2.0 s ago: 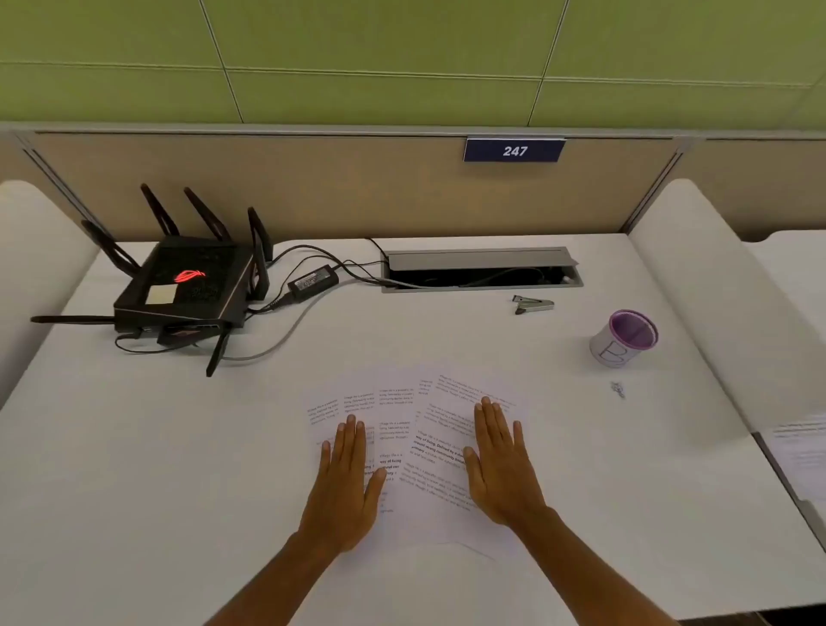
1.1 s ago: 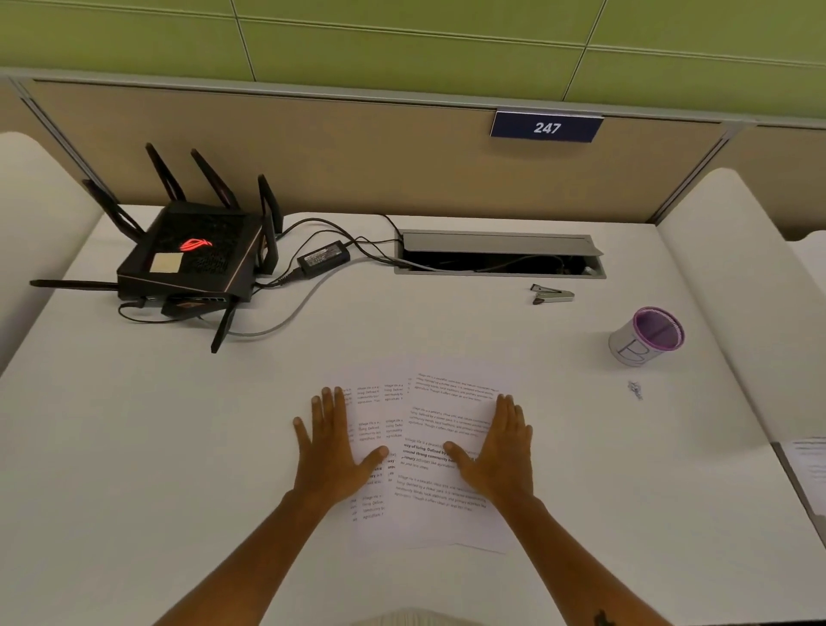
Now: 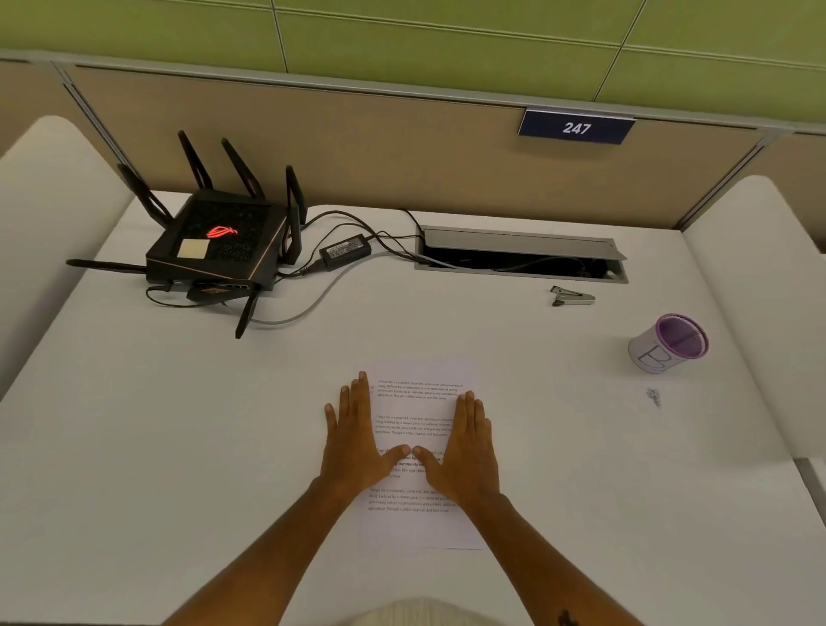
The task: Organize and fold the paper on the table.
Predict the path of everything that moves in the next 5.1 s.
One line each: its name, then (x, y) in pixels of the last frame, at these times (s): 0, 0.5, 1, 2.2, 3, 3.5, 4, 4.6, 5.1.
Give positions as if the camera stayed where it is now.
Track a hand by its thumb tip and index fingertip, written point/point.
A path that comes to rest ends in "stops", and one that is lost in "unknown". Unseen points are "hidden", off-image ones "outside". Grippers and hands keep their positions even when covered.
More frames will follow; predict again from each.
stack of printed paper sheets: (416, 452) (418, 453) (427, 450) (453, 392) (413, 376) (406, 384) (437, 421) (451, 410) (436, 426)
left hand: (414, 440)/(361, 377) (396, 430)/(348, 377) (386, 428)/(371, 396) (418, 410)/(380, 369) (379, 395)/(376, 388) (396, 417)/(386, 398) (362, 412)/(352, 394) (389, 421)/(388, 410) (365, 417)/(361, 415)
right hand: (413, 444)/(466, 395) (414, 446)/(466, 396) (460, 436)/(479, 409) (477, 419)/(504, 390) (487, 420)/(487, 408) (467, 430)/(474, 410) (512, 415)/(508, 406) (514, 429)/(516, 415) (515, 426)/(512, 417)

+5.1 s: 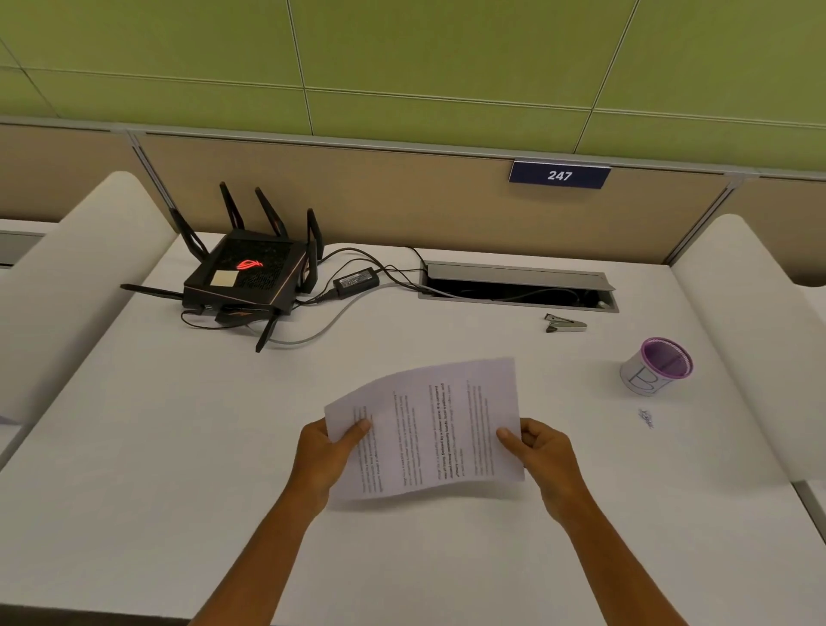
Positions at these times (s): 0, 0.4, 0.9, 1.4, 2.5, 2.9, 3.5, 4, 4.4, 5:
stack of printed paper sheets: (430, 430) (412, 412) (441, 439) (460, 385) (391, 386) (428, 427) (441, 423) (442, 434) (457, 450) (469, 475)
left hand: (365, 419)/(362, 418) (365, 434)/(357, 422) (365, 436)/(370, 421) (416, 388)/(411, 369) (377, 409)/(370, 394) (343, 432)/(339, 418) (381, 426)/(384, 417) (381, 430)/(374, 423) (382, 457)/(381, 439) (436, 403)/(446, 398)
right hand: (502, 431)/(501, 425) (483, 428)/(476, 418) (487, 422)/(482, 409) (504, 400)/(499, 382) (481, 436)/(477, 423) (501, 428)/(500, 414) (509, 430)/(508, 417) (513, 422)/(511, 414) (505, 393)/(501, 387) (479, 399)/(478, 398)

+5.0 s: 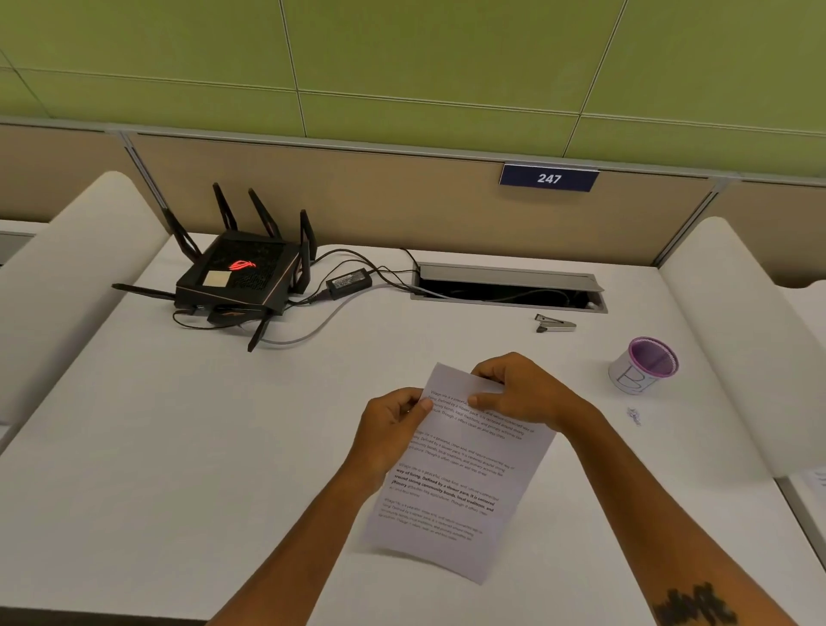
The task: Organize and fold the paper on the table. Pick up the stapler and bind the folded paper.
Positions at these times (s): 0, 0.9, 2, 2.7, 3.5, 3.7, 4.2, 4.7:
stack of printed paper sheets: (458, 471) (459, 446) (457, 456) (437, 488) (436, 496) (436, 494) (433, 488) (439, 487)
small metal stapler: (554, 324) (554, 324) (528, 328) (471, 385) (454, 401) stops
left hand: (426, 400)/(436, 396) (436, 380)/(446, 381) (433, 393)/(442, 394) (428, 408)/(436, 411) (432, 414)/(438, 418) (432, 412)/(439, 415) (464, 410)/(457, 394) (463, 405)/(461, 397)
right hand: (468, 396)/(467, 395) (496, 359)/(500, 357) (519, 336)/(519, 325) (461, 401)/(453, 380) (453, 415)/(447, 396) (453, 412)/(451, 399) (460, 406)/(452, 400) (462, 402)/(457, 400)

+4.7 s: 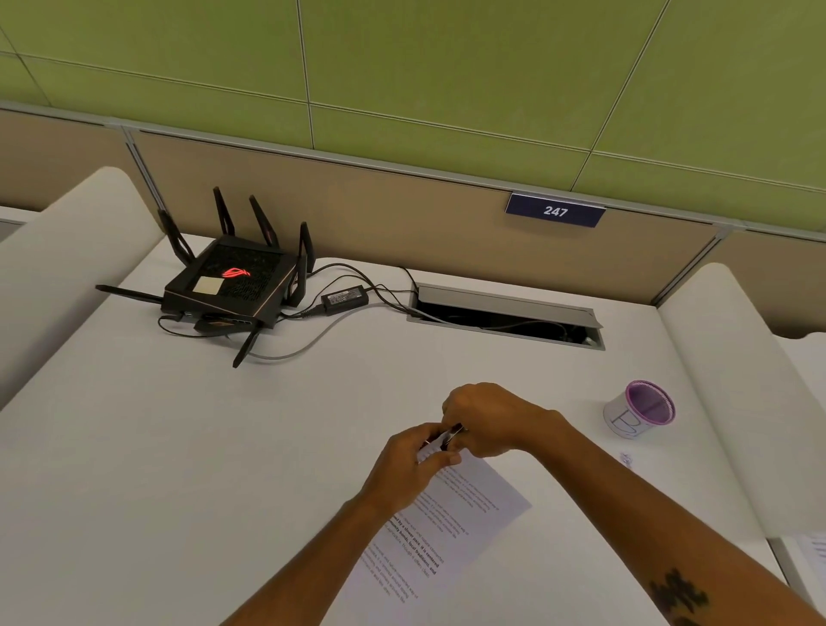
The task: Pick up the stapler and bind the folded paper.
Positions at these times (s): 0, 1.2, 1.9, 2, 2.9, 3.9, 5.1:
stack of printed paper sheets: (423, 533) (435, 524) (442, 434) (447, 436) (431, 462) (395, 390) (384, 382)
small metal stapler: (443, 438) (453, 460) (508, 434) (512, 432) (527, 443) (468, 400) (460, 384)
left hand: (454, 445)/(452, 436) (422, 419)/(422, 408) (459, 458)/(437, 409) (463, 467)/(432, 408) (409, 435)/(414, 412) (360, 381)/(348, 353) (365, 384)/(353, 353)
right hand: (453, 441)/(448, 438) (422, 460)/(434, 436) (472, 425)/(477, 442) (475, 423)/(480, 440) (486, 433)/(494, 417) (443, 402)/(443, 398) (450, 388)/(455, 376)

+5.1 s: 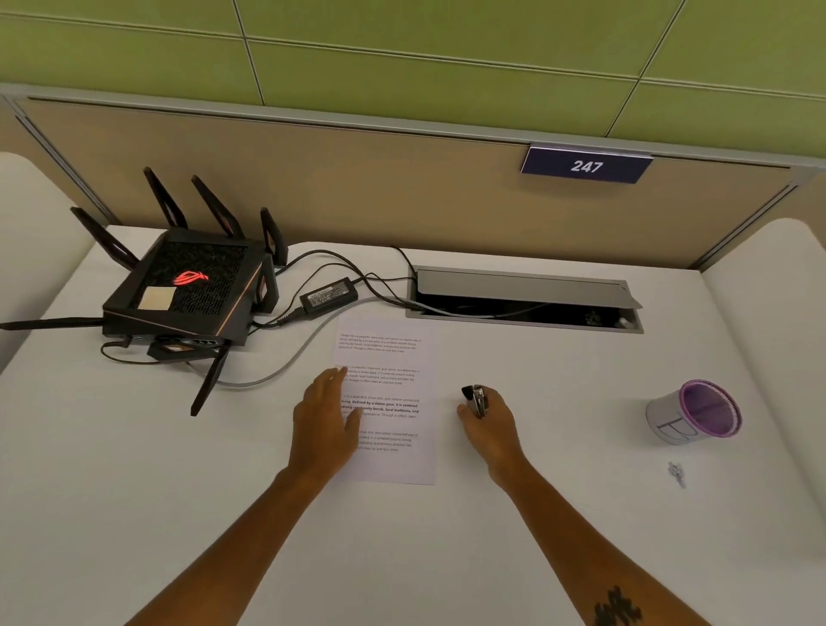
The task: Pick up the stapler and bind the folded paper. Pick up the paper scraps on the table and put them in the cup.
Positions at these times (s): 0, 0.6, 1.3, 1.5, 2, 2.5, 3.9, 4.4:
small metal stapler: (476, 400) (547, 356) (549, 346) stops
left hand: (361, 411)/(343, 372) (410, 444)/(393, 396) (421, 442)/(399, 393) (428, 441)/(403, 392) (497, 484)/(466, 421) (567, 536)/(530, 470) (562, 530)/(535, 471) (560, 529)/(536, 470)
right hand: (464, 406)/(469, 391) (552, 372)/(550, 350) (563, 366)/(553, 337) (555, 366)/(568, 329) (604, 464)/(628, 426) (699, 508)/(722, 472) (689, 498)/(674, 473) (692, 506)/(680, 493)

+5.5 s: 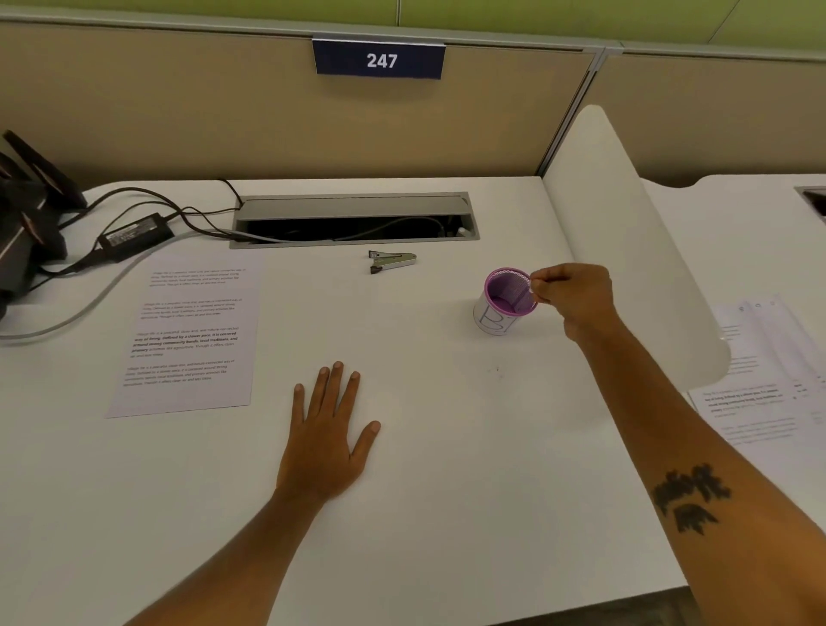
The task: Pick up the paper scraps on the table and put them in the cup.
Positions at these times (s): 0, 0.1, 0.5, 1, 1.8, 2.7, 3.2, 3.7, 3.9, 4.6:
right hand: (533, 289)/(533, 280) (530, 288)/(528, 281) (535, 280)/(527, 279) (543, 291)/(537, 284) (491, 399)/(517, 362) (485, 378)/(489, 366) (487, 374)/(489, 372) (493, 374)/(489, 376) (510, 356)/(504, 361) (531, 288)/(529, 283)

